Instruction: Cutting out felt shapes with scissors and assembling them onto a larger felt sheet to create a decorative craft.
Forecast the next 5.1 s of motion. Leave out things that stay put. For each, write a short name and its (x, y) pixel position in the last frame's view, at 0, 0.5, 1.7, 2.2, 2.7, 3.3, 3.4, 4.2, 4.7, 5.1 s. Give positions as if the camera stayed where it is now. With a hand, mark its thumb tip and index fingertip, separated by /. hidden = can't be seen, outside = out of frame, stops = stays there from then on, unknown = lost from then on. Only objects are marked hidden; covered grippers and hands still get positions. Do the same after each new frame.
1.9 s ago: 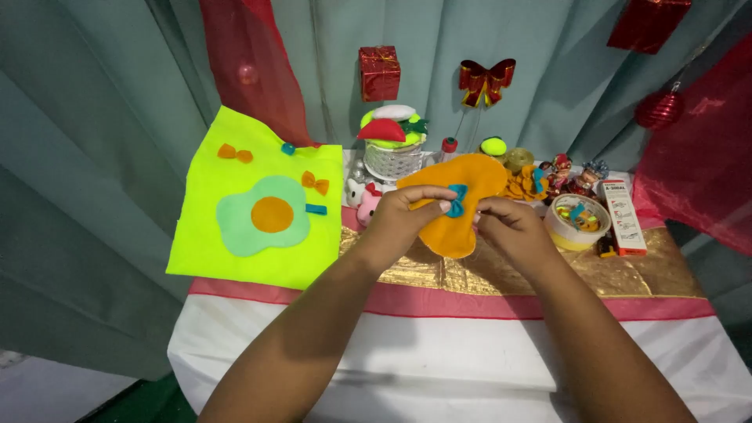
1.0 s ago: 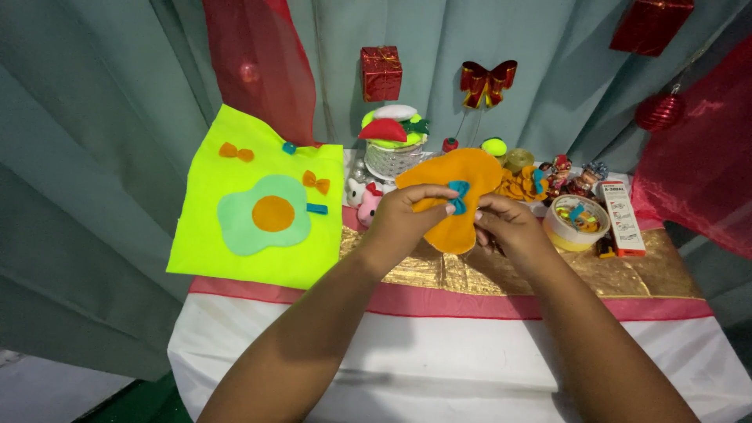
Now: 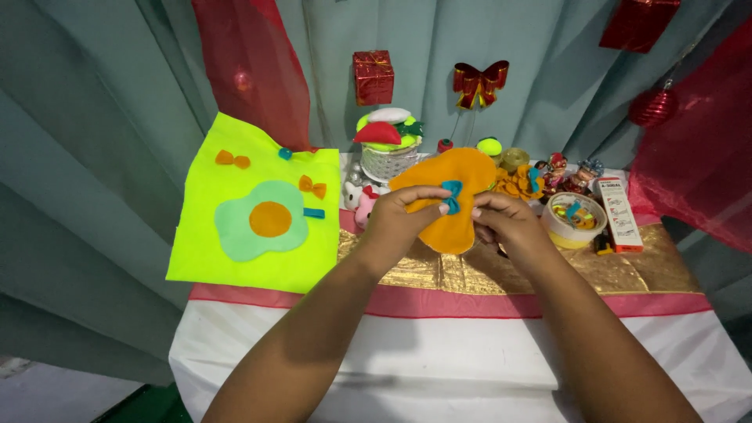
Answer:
orange felt heart: (448, 194) (446, 193) (448, 194) (449, 196) (449, 204) (446, 194) (448, 195) (448, 180) (419, 181) (418, 183)
teal felt bow: (450, 196) (449, 197) (453, 198) (454, 200) (456, 208) (456, 203) (457, 204) (458, 201) (430, 190) (428, 191)
left hand: (447, 208)/(449, 191) (446, 207)/(449, 189) (449, 210)/(452, 194) (447, 210)/(453, 194) (448, 217)/(457, 202) (450, 214)/(453, 195) (449, 214)/(453, 195) (448, 214)/(451, 202) (421, 199)/(430, 189) (422, 200)/(427, 187)
right hand: (473, 212)/(464, 208) (475, 212)/(466, 211) (468, 215)/(460, 210) (467, 223)/(461, 212) (461, 217)/(458, 215) (452, 212)/(451, 211) (459, 213)/(458, 211) (461, 217)/(458, 219) (442, 337)/(428, 339) (430, 373)/(424, 370)

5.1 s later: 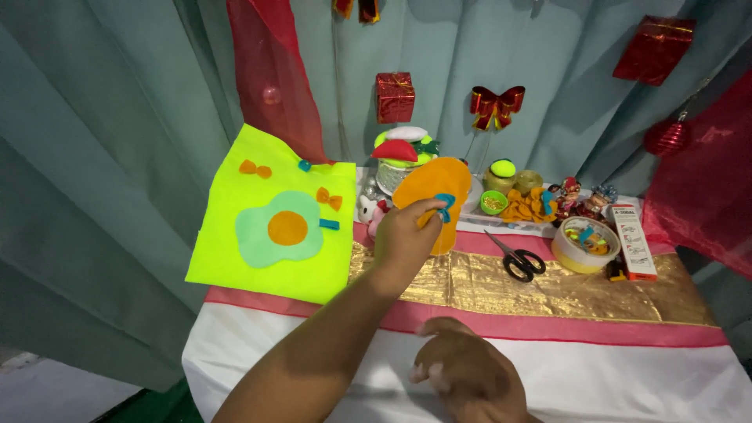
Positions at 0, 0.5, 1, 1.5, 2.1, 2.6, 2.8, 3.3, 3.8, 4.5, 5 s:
orange felt heart: (434, 199) (425, 190) (425, 179) (429, 182) (432, 183) (432, 183) (432, 182) (433, 183) (433, 183) (453, 194) (435, 191)
teal felt bow: (443, 207) (435, 199) (436, 194) (441, 197) (443, 199) (443, 198) (443, 199) (444, 198) (444, 198) (462, 213) (437, 192)
sewing needle with white thread: hidden hidden (437, 214) (440, 212) (440, 212) (440, 212) (441, 211) (442, 212) (442, 213) (458, 208) (469, 204)
left hand: (437, 215)/(442, 203) (430, 208)/(435, 195) (430, 206)/(433, 189) (433, 208)/(438, 191) (434, 207)/(439, 189) (434, 208)/(439, 190) (434, 208)/(440, 190) (434, 207)/(441, 189) (434, 207)/(439, 189) (449, 221)/(459, 213) (432, 202)/(428, 184)
right hand: (443, 384)/(437, 382) (509, 244)/(509, 242) (439, 223)/(436, 215) (446, 222)/(440, 214) (448, 223)/(442, 217) (449, 223)/(443, 215) (450, 222)/(443, 217) (450, 222)/(444, 216) (450, 222)/(443, 215) (456, 227)/(454, 225) (476, 209)/(473, 196)

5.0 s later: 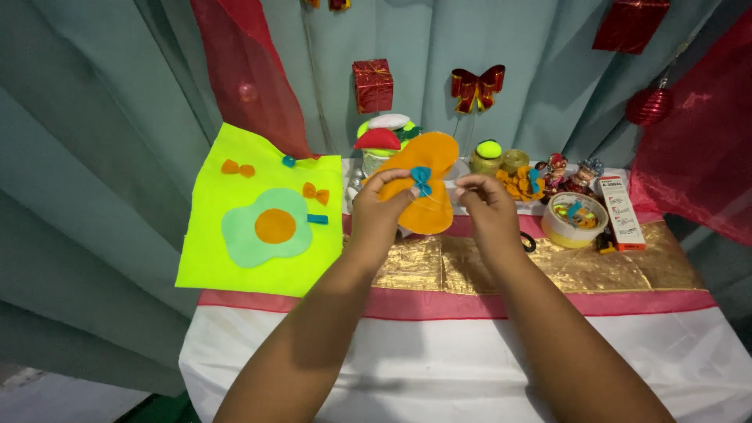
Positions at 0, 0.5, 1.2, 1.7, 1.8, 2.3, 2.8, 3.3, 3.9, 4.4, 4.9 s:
orange felt heart: (418, 180) (432, 193) (435, 195) (435, 196) (435, 197) (437, 196) (432, 187) (420, 180) (429, 188) (431, 189) (419, 182)
teal felt bow: (421, 181) (434, 190) (434, 193) (440, 194) (440, 193) (440, 195) (438, 188) (427, 181) (437, 193) (437, 194) (427, 188)
sewing needle with white thread: (454, 190) (450, 203) (451, 207) (454, 208) (453, 209) (454, 210) (459, 201) (467, 193) (549, 178) (565, 181) (465, 192)
left hand: (416, 191)/(410, 173) (430, 200)/(423, 180) (431, 205)/(429, 192) (418, 182)/(438, 184) (420, 184)/(438, 185) (429, 194)/(433, 189) (430, 200)/(428, 181) (420, 191)/(418, 174) (432, 202)/(432, 189) (432, 199)/(434, 191) (420, 199)/(426, 184)
right hand: (461, 194)/(457, 182) (438, 206)/(436, 199) (445, 202)/(445, 198) (451, 200)/(445, 203) (450, 200)/(444, 200) (453, 204)/(445, 204) (456, 200)/(454, 195) (470, 193)/(468, 192) (586, 167)/(586, 171) (615, 165)/(619, 158) (474, 186)/(464, 178)

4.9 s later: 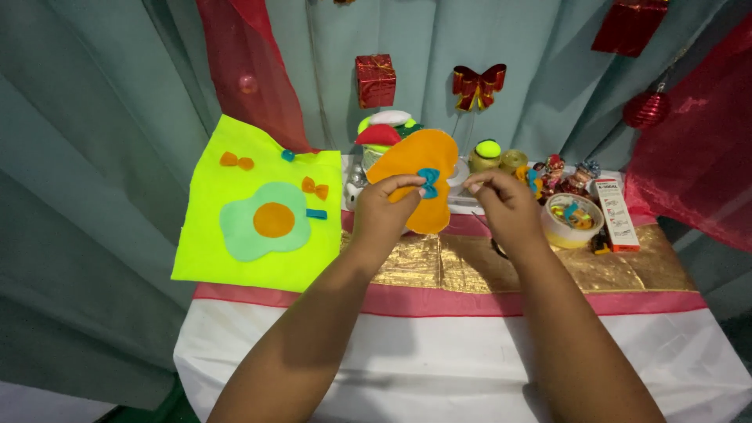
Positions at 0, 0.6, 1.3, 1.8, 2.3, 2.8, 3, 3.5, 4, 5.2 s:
orange felt heart: (419, 177) (425, 181) (430, 186) (430, 186) (431, 188) (426, 186) (426, 188) (429, 186) (422, 175) (404, 175)
teal felt bow: (428, 183) (432, 184) (438, 189) (438, 189) (439, 189) (437, 188) (437, 190) (438, 191) (435, 188) (412, 183)
sewing needle with white thread: (465, 188) (454, 186) hidden hidden hidden hidden hidden hidden (442, 196) hidden
left hand: (420, 194)/(427, 179) (423, 190)/(429, 178) (429, 199)/(437, 188) (430, 197)/(438, 186) (430, 198)/(439, 186) (426, 200)/(437, 185) (427, 201)/(437, 187) (427, 201)/(436, 185) (425, 199)/(435, 184) (404, 191)/(412, 178)
right hand: (474, 182)/(464, 175) (460, 194)/(448, 184) (451, 200)/(438, 194) (447, 201)/(441, 197) (447, 202)/(443, 197) (443, 201)/(439, 193) (438, 203)/(434, 193) (441, 204)/(445, 186) (443, 201)/(443, 190) (571, 202)/(574, 191)

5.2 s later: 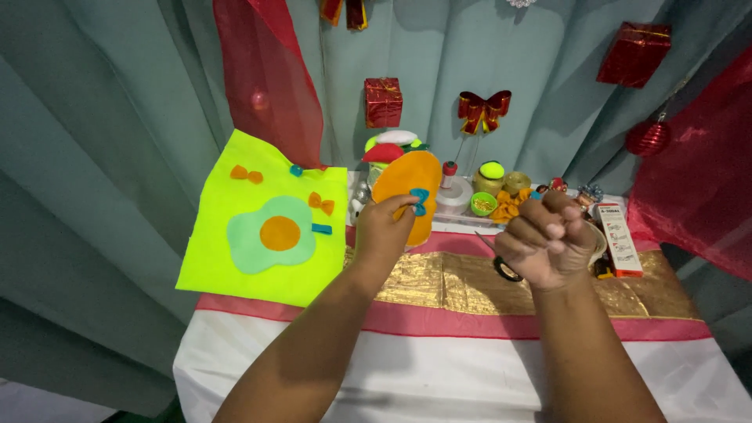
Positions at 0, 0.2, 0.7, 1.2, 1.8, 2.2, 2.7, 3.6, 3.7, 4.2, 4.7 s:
orange felt heart: (410, 194) (414, 196) (422, 188) (428, 190) (430, 190) (431, 192) (437, 198) (439, 204) (440, 207) (440, 212) (443, 216)
teal felt bow: (418, 202) (422, 204) (432, 202) (438, 205) (439, 207) (441, 207) (449, 214) (439, 208) (443, 211) (445, 210) (447, 217)
sewing needle with white thread: hidden hidden (429, 224) (435, 221) (436, 221) (437, 222) (439, 225) (442, 230) (445, 233) stops
left hand: (410, 210)/(418, 197) (413, 212)/(423, 200) (420, 210)/(431, 199) (427, 213)/(438, 203) (427, 215)/(440, 204) (426, 215)/(440, 205) (433, 220)/(447, 212) (435, 211)/(435, 197) (437, 215)/(438, 201) (439, 217)/(437, 201) (443, 226)/(446, 211)
right hand: (576, 227)/(578, 216) (600, 235)/(596, 223) (436, 234)/(429, 220) (438, 225)/(435, 227) (439, 225)/(436, 229) (440, 226)/(437, 230) (444, 224)/(440, 229) (457, 220)/(459, 207) (452, 223)/(447, 214) (446, 221)/(444, 213) (447, 219)/(445, 207)

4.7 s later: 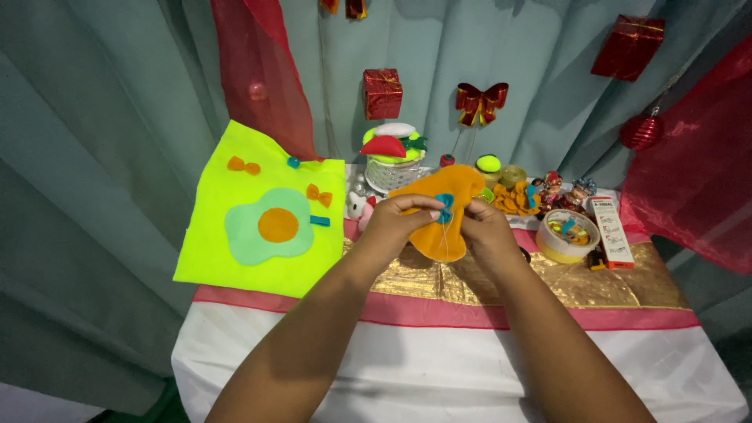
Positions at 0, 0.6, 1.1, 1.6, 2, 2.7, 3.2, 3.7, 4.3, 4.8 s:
sewing needle with white thread: (445, 229) (443, 228) (445, 223) (459, 220) (457, 222) (451, 234) (438, 231) stops
left hand: (441, 217)/(443, 202) (439, 217)/(441, 205) (439, 216)/(441, 198) (438, 213)/(439, 200) (438, 215)/(438, 199) (447, 222)/(450, 205) (436, 212)/(441, 198) (435, 221)/(439, 220) (432, 225)/(434, 223) (432, 220)/(432, 224)
right hand: (444, 211)/(442, 199) (441, 214)/(440, 212) (440, 214)/(435, 211) (438, 217)/(434, 220) (437, 218)/(439, 221) (448, 218)/(444, 202) (444, 208)/(442, 206) (453, 211)/(447, 215) (464, 209)/(460, 212) (450, 209)/(447, 208)

